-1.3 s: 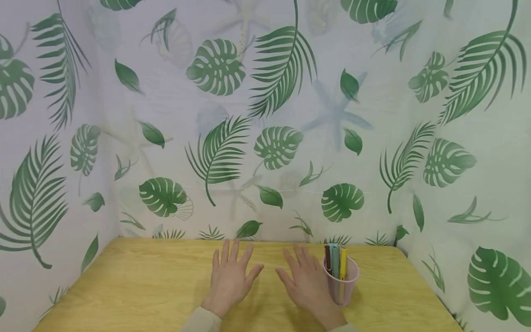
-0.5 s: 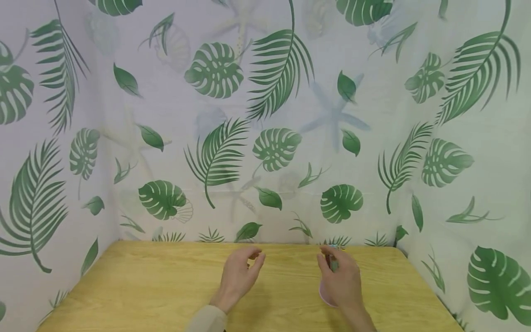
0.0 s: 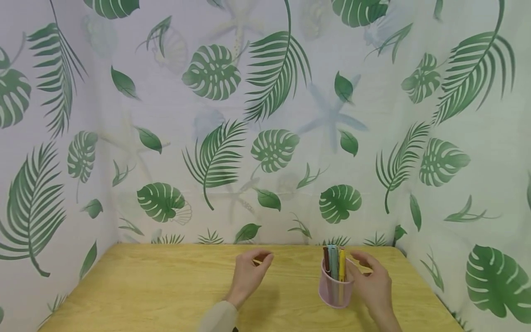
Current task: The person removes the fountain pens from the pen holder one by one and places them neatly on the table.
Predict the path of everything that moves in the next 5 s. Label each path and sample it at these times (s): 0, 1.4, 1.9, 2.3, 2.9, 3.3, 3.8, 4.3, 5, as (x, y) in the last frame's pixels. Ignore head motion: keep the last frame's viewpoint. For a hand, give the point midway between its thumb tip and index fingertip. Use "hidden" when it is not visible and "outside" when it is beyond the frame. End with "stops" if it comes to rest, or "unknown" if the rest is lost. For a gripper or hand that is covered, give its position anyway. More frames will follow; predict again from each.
left hand: (282, 247) (322, 246) (330, 245) (330, 246) (329, 247) (331, 248) (329, 249) (328, 247) (326, 244)
right hand: (350, 248) (354, 259) stops

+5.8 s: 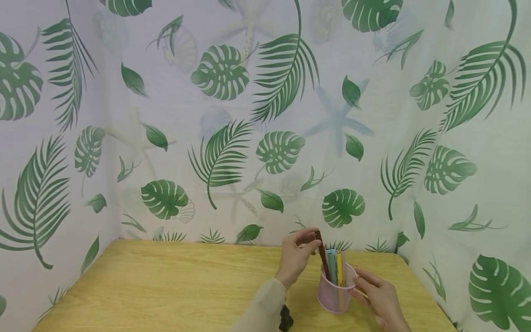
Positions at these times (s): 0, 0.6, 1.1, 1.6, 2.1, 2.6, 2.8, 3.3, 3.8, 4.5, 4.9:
dark red fountain pen: (324, 257) (308, 253) (298, 258) (295, 269) (291, 287) (288, 296) (288, 296) (288, 299) (288, 301) stops
left hand: (324, 230) (306, 223) (298, 228) (296, 237) (295, 253) (293, 262) (292, 263) (292, 266) stops

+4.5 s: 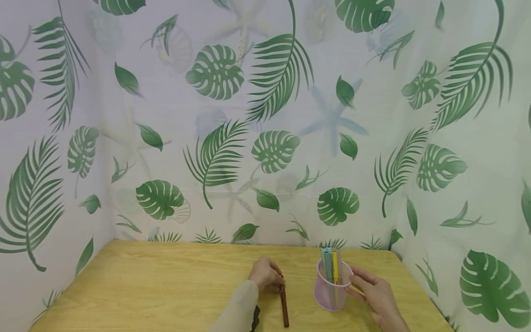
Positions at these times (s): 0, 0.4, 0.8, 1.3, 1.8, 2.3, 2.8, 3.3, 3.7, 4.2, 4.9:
left hand: (290, 271) (288, 268) (288, 262) (294, 251) (307, 249) (315, 250) (318, 249) (322, 247) (325, 249) (327, 248) (331, 249)

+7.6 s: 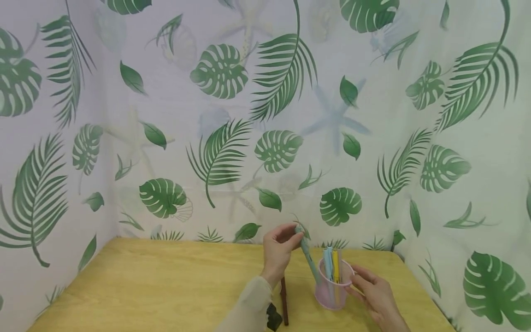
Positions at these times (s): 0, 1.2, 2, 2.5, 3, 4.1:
gray-green fountain pen: (309, 257) (278, 277) (269, 294) (269, 298) (270, 298) (266, 300)
left hand: (306, 224) (282, 240) (280, 255) (278, 261) (278, 263) (278, 265)

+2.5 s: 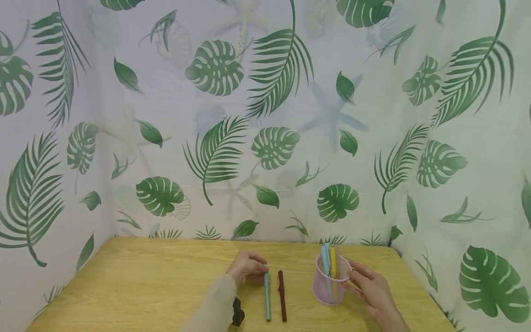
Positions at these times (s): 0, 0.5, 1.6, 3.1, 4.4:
left hand: (276, 258) (276, 260) (276, 262) (275, 262) (283, 244)

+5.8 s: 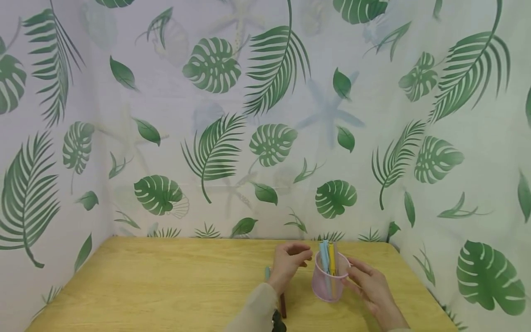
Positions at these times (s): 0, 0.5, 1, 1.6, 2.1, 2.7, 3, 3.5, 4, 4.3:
light blue fountain pen: (324, 263) (324, 263) (325, 262) (325, 263) (324, 263) (324, 262) (321, 259) (315, 251) (306, 244) (300, 247)
left hand: (316, 242) (321, 242) (324, 239) (326, 239) (325, 240) (322, 236) (320, 228) (310, 218) (298, 212) (293, 218)

